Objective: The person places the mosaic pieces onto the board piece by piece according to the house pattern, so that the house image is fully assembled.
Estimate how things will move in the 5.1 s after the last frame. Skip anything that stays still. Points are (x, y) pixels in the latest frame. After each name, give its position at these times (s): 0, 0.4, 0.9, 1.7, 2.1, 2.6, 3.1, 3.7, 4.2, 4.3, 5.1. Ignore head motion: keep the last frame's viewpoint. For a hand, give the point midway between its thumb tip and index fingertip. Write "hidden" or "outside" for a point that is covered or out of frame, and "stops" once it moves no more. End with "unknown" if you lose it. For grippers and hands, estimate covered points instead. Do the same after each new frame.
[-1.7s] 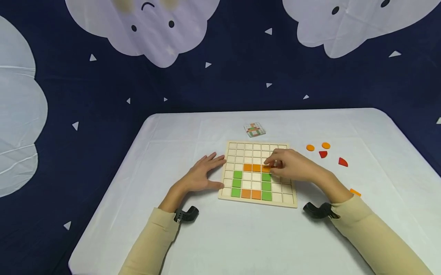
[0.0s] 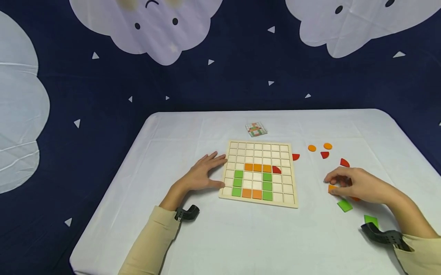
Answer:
orange square tile: (332, 189) (333, 188) (324, 184) (301, 176) (290, 171) (279, 166) (265, 162) (247, 163) (239, 165) stops
right hand: (329, 188) (331, 191) (323, 186) (301, 177) (291, 172) (278, 167) (265, 162) (248, 164) (239, 165) stops

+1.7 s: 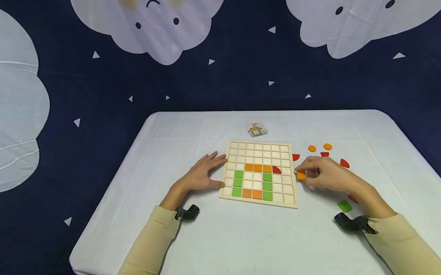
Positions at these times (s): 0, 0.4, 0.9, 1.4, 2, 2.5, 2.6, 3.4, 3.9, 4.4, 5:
orange square tile: (301, 176) (290, 171) (279, 166) (265, 162) (248, 163) (239, 165) stops
right hand: (301, 178) (291, 172) (278, 167) (265, 162) (248, 164) (239, 165) (238, 165) (238, 166) (240, 166) (256, 158) (289, 153)

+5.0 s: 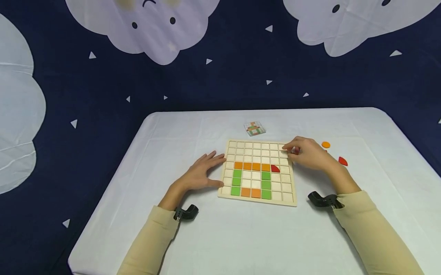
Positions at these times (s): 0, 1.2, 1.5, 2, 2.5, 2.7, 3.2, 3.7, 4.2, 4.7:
red quarter-circle tile: hidden (296, 158) (297, 160) (297, 160) (295, 160) (295, 160) (294, 160) (295, 160) (295, 157) (283, 156)
right hand: (287, 152) (303, 159) (301, 160) (302, 158) (297, 161) (295, 160) (297, 159) (296, 159) (296, 158) (283, 157)

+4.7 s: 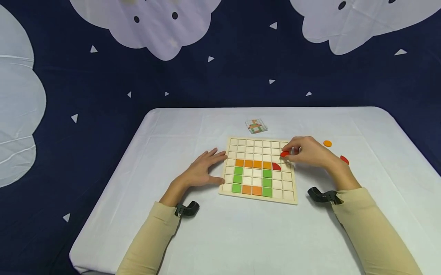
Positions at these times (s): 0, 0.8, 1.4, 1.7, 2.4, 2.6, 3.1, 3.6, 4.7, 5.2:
red quarter-circle tile: (285, 154) (265, 153) (251, 154) (243, 156) (231, 162) stops
right hand: (285, 155) (266, 155) (251, 155) (242, 157) (231, 163) (230, 163) (229, 164) (233, 164) (279, 168) (306, 170)

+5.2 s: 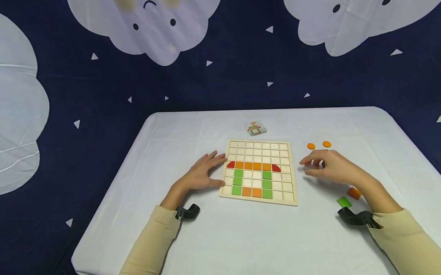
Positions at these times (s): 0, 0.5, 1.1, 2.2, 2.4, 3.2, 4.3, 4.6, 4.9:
green square tile: (344, 202) (344, 202) (341, 201) (330, 189) (326, 185) (296, 165) (266, 156) (262, 157) (258, 157)
right hand: (305, 170) (327, 186) (339, 194) (332, 191) (328, 186) (299, 167) (268, 158) (262, 158) (259, 158)

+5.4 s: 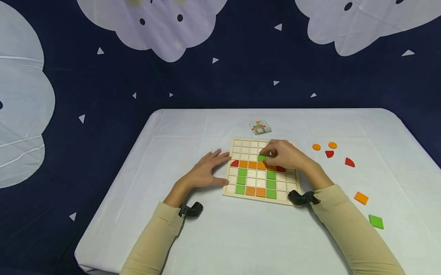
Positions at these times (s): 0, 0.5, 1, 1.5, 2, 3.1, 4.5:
green square tile: (376, 222) (376, 222) (376, 222) (376, 222) (376, 222) (355, 207) (333, 183)
right hand: (262, 159) (276, 162) (304, 173) (333, 185) (356, 198) (348, 193) (330, 186)

